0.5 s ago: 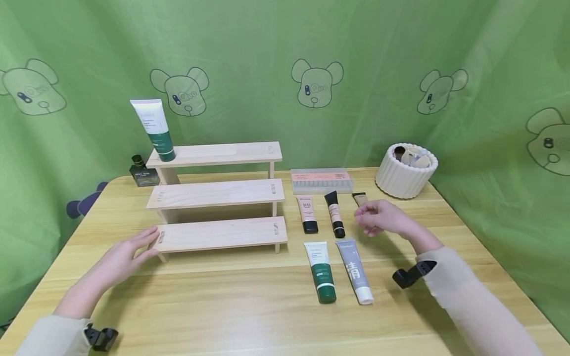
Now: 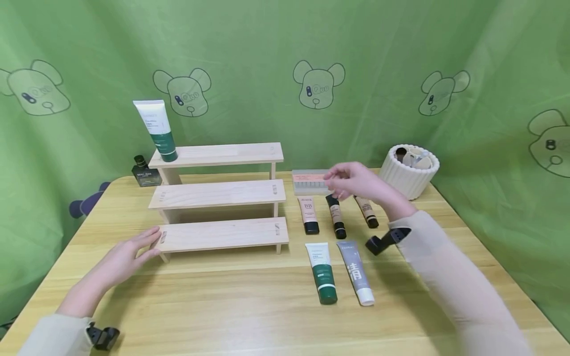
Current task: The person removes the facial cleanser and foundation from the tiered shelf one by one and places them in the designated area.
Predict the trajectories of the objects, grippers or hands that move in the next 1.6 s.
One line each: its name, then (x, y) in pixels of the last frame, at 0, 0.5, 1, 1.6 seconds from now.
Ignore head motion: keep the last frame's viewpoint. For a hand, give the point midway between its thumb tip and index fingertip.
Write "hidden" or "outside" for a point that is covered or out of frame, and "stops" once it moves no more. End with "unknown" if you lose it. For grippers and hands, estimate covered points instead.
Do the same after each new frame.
right hand: (338, 183) (282, 158) (225, 128) unknown

